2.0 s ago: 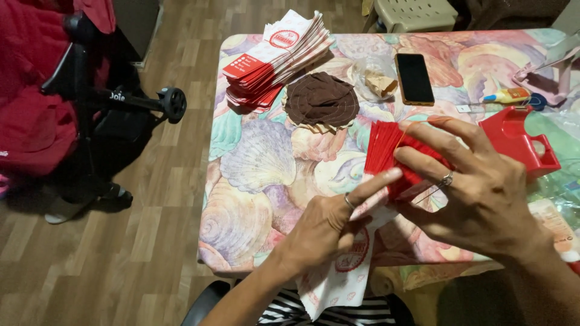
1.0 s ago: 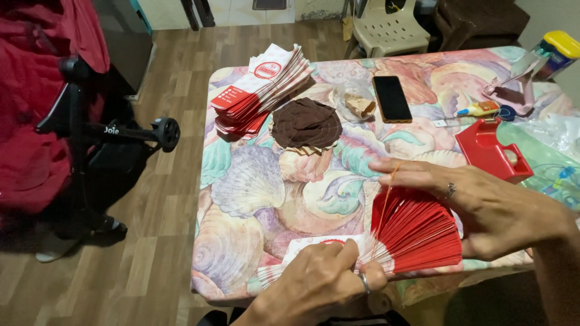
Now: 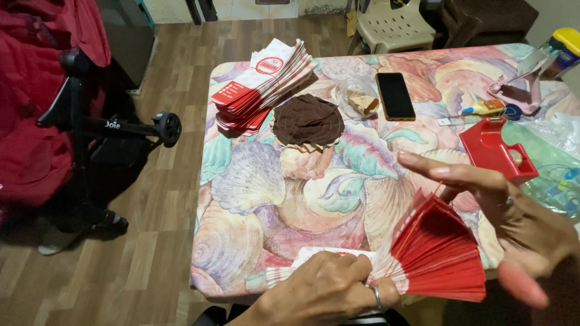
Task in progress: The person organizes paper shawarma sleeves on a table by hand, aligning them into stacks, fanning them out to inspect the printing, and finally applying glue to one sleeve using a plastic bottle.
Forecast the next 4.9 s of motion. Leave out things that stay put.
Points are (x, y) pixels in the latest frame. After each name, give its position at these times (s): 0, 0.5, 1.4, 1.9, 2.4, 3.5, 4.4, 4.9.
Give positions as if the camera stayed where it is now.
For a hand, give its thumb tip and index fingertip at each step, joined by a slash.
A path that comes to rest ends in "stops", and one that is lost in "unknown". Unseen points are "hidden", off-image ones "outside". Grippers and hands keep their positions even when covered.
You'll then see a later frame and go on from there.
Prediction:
thick bundle of shawarma sleeves: (376, 270) (363, 241) (365, 206) (390, 195) (380, 200) (382, 207) (426, 202) (441, 139)
orange rubber band: (412, 222) (376, 217) (336, 211) (357, 209) hidden (375, 213) (406, 200) (425, 141)
left hand: (370, 291)/(386, 286) (345, 256)/(351, 256) (349, 212)/(332, 213) (361, 215)/(340, 215) (373, 222)/(366, 193) (376, 222)/(370, 208) (379, 258)/(367, 232) (351, 256)/(343, 244)
right hand: (534, 301)/(442, 172) (509, 208)/(404, 197) (385, 224)/(378, 185) (384, 194)/(398, 180) (381, 196)/(391, 184) (385, 201)/(380, 193) (430, 210)/(428, 192) unknown

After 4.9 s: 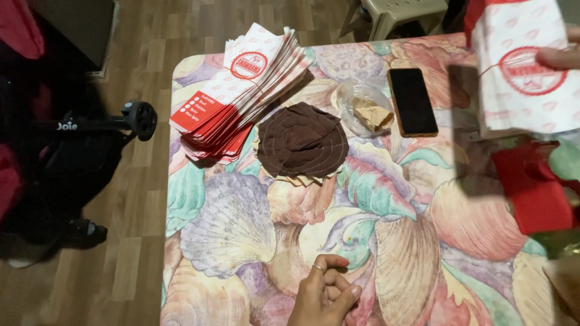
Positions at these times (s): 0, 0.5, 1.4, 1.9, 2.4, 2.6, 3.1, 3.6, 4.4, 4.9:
thick bundle of shawarma sleeves: (462, 142) (475, 76) stops
stack of red and white shawarma sleeves: (237, 81) (237, 81) (237, 81) (236, 82) (234, 80) (238, 78) (279, 110) (377, 220) (389, 250) (352, 243)
orange rubber band: (452, 157) (470, 90) (470, 90) (470, 90) (470, 90) (470, 90) hidden hidden hidden hidden
red rubber band: (254, 85) (254, 85) (254, 85) (254, 85) (250, 79) (254, 77) (287, 101) (410, 172) (535, 163) (461, 134)
left hand: (358, 285)/(348, 267) (350, 299)/(337, 270) (233, 116)/(193, 91) (242, 125)/(203, 79) (235, 113)/(206, 91) (231, 111)/(207, 70) (262, 158)/(238, 90) (276, 249)/(288, 191) (298, 271)/(316, 217) (291, 268)/(307, 208)

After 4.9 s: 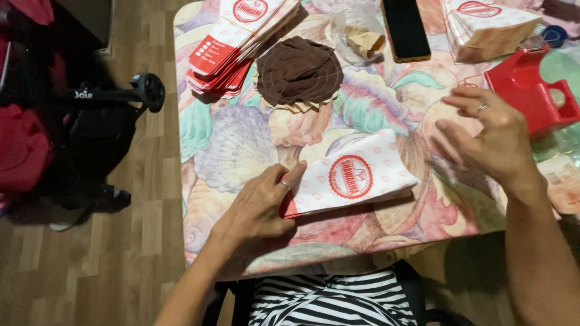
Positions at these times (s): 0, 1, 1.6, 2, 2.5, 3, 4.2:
stack of red and white shawarma sleeves: (340, 181) (317, 163) (352, 152) (367, 143) (353, 157) (226, 172) (212, 186)
left hand: (291, 221)/(303, 163) (271, 211)/(255, 165) (296, 195)/(300, 135) (331, 181)/(327, 116) (305, 179)/(304, 166) (219, 208)/(212, 193) (219, 235)/(219, 235)
right hand: (441, 126)/(446, 100) (367, 125)/(356, 108) (400, 134)/(395, 121) (412, 133)/(407, 116) (413, 111)/(405, 95) (233, 172)/(247, 129) (275, 181)/(273, 167)

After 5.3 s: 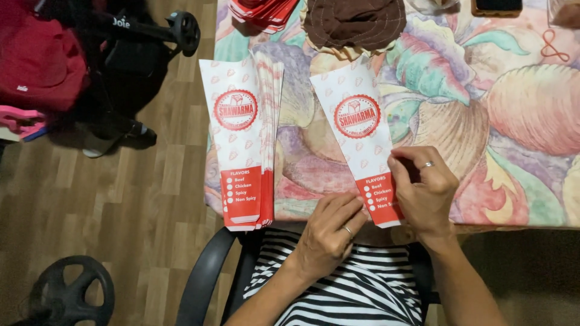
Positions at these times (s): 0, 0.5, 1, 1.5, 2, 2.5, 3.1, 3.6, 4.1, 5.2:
single paper shawarma sleeve: (362, 140) (379, 136) (377, 140) (381, 142) (383, 136) (385, 135) (388, 129) (399, 126) (551, 129) (547, 128)
single paper shawarma sleeve: (237, 140) (237, 140) (237, 140) (237, 140) (237, 140) (237, 140) (237, 140) (237, 140) (234, 137) (385, 136)
left hand: (356, 218)/(365, 212) (379, 223)/(377, 219) (383, 226)/(383, 221) (378, 228)/(375, 223) (378, 214)/(377, 210) (367, 212)/(380, 211) (370, 214)/(389, 209) (380, 213)/(386, 203) (264, 177)/(241, 162) (398, 227)/(386, 199)
right hand: (396, 155)/(395, 154) (398, 192)/(399, 185) (400, 232)/(398, 218) (392, 235)/(392, 224) (393, 215)/(395, 214) (405, 213)/(397, 208) (377, 175)/(416, 144) (419, 160)/(428, 143) (564, 166)/outside (397, 167)/(402, 164)

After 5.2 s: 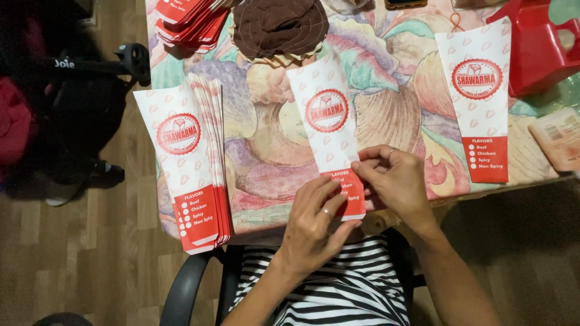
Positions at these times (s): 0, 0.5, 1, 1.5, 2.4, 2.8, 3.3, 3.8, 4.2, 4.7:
single paper shawarma sleeve: (333, 136) (328, 133) (327, 134) (329, 133) (330, 136) (405, 113) (425, 117) (426, 114) (428, 116) (432, 118)
left hand: (359, 220)/(343, 196) (342, 219)/(340, 209) (339, 211)/(336, 208) (328, 212)/(339, 201) (328, 216)/(347, 188) (383, 205)/(394, 183) (437, 204)/(431, 165) (451, 197)/(442, 162) (451, 202)/(443, 167) (219, 194)/(177, 177)
right hand: (355, 162)/(359, 159) (353, 209)/(352, 200) (353, 211)/(356, 209) (361, 207)/(359, 202) (342, 169)/(356, 155) (427, 145)/(436, 131) (494, 143)/(518, 126) (509, 139)/(513, 129) (511, 146)/(513, 130) (482, 143)/(474, 147)

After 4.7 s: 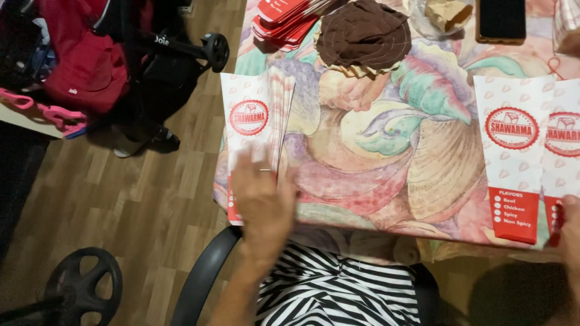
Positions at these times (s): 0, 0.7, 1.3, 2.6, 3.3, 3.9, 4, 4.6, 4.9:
single paper shawarma sleeve: (247, 140) (225, 137) (222, 121) (425, 143) (438, 149) stops
single paper shawarma sleeve: hidden hidden (268, 137) (482, 145) (497, 148) (499, 154) stops
left hand: (295, 169)/(265, 145) (224, 176)/(218, 174) (238, 178)/(233, 187) (429, 211)/(434, 167) (442, 223)/(440, 215) (478, 241)/(481, 233) (475, 240)/(474, 234) (477, 235)/(474, 235) (464, 238)/(482, 229)
right hand: (567, 194)/(555, 196) (435, 175)/(442, 168) (420, 180)/(424, 174) (483, 174)/(503, 163) outside (494, 253)/(491, 237) (497, 254)/(489, 239) (491, 235)/(497, 233) (516, 232)/(515, 224)

